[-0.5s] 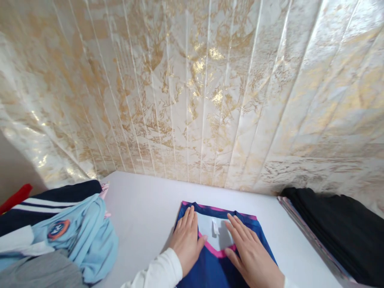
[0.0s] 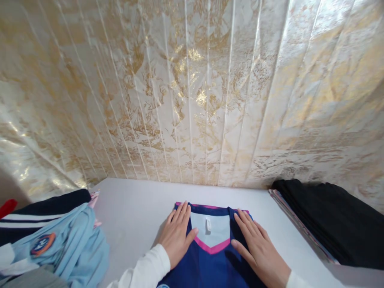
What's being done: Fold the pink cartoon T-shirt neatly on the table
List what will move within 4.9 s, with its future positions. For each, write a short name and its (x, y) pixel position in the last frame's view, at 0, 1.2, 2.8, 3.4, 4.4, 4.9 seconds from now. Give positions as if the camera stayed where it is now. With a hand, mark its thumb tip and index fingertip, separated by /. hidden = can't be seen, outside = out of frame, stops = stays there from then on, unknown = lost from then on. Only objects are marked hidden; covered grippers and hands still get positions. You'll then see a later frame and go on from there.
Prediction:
blue jersey with pink V-neck: (212, 260) (214, 258) (212, 260) (213, 261) (220, 259) (220, 260)
left hand: (198, 230)/(191, 209) (199, 240)/(203, 217) unknown
right hand: (231, 243)/(231, 216) (245, 230)/(241, 208) (246, 218)/(251, 224) (248, 218)/(247, 213) (268, 273)/outside (270, 283)/outside

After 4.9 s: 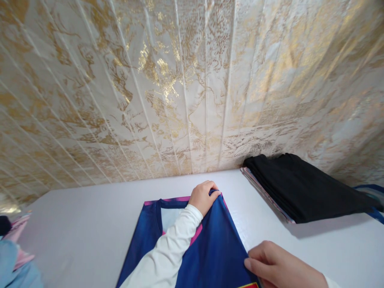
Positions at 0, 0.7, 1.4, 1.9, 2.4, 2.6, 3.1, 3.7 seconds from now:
blue jersey with pink V-neck: (192, 254) (189, 254) (183, 249) (181, 250) (184, 250) (183, 254) (182, 263) (187, 263)
left hand: (220, 192)/(220, 194) (210, 184)/(212, 180) (215, 273)/(220, 259) (201, 265)/(207, 244) (172, 243)/(166, 213) (163, 239)/(160, 213) (151, 242)/(148, 217) (137, 263)/(137, 239)
right hand: (239, 263)/(267, 283) (238, 253)/(232, 255) (203, 191)/(206, 196) (200, 201)/(197, 188) (199, 234)/(197, 206) (200, 234)/(199, 207) (210, 246)/(209, 218) (228, 232)/(224, 226)

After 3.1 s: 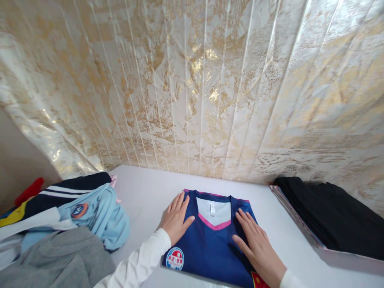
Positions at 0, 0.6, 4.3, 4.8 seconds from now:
blue jersey with pink V-neck: (212, 240) (217, 242) (333, 208) (333, 208)
pink cartoon T-shirt: (113, 181) (113, 181) hidden (121, 150)
left hand: (190, 216)/(188, 199) (183, 224)/(183, 210) (123, 176)/(119, 173) (104, 125)/(105, 136)
right hand: (237, 235)/(237, 216) (254, 231)/(250, 225) unknown

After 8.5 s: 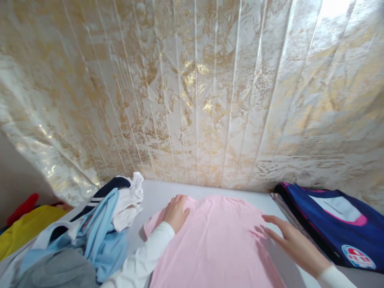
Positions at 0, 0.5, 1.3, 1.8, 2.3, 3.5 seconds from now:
pink cartoon T-shirt: (216, 244) (218, 236) (219, 234) (225, 234) (224, 238) (221, 236)
left hand: (187, 212)/(188, 201) (188, 194)/(188, 193) (217, 193)/(223, 190) (228, 192)/(228, 193) (229, 194)/(229, 195) (200, 192)/(199, 188)
right hand: (265, 228)/(261, 220) (257, 208)/(259, 213) (250, 206)/(246, 206) (266, 209)/(264, 209) (261, 224)/(270, 235) (274, 225)/(270, 223)

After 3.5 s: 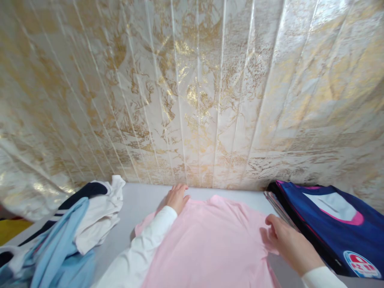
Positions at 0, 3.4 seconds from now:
left hand: (188, 196)/(187, 191) (92, 172)/(115, 139)
right hand: (268, 229)/(263, 228) outside/(350, 117)

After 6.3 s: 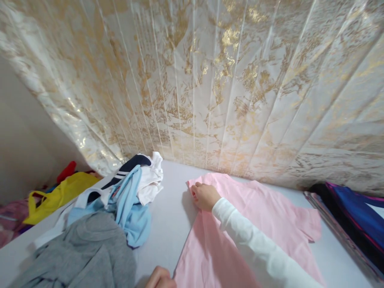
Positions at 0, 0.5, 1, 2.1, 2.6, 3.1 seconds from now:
pink cartoon T-shirt: (246, 236) (242, 235) (243, 235) (232, 250) (235, 250) (239, 250)
right hand: (194, 198)/(194, 194) (200, 184)/(200, 186) (196, 192)/(190, 190) (256, 236)/(248, 218) unknown

